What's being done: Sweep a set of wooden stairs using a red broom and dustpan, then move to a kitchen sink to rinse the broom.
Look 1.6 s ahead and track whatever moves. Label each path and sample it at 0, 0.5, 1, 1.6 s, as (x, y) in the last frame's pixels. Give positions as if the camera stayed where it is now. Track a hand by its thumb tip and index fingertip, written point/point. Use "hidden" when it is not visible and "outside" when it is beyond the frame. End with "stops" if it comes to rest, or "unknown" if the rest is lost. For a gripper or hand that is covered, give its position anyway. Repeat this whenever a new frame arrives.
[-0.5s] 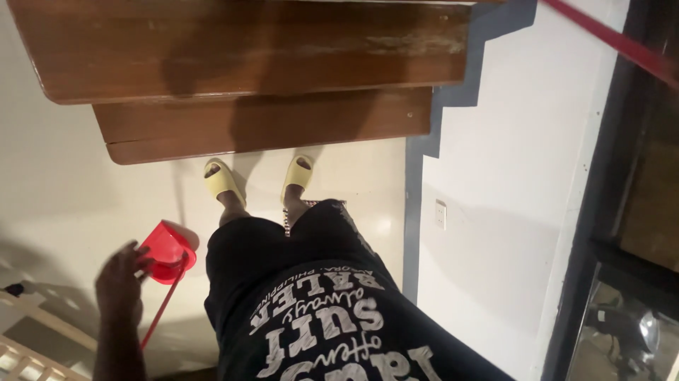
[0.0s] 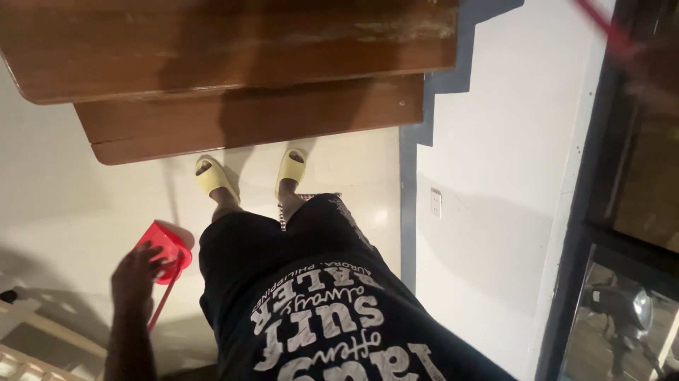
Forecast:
red broom: hidden hidden (479, 87) (490, 99)
left hand: (146, 252)/(153, 248) (157, 260)/(165, 258) (132, 272)/(139, 266) (156, 268)/(163, 257)

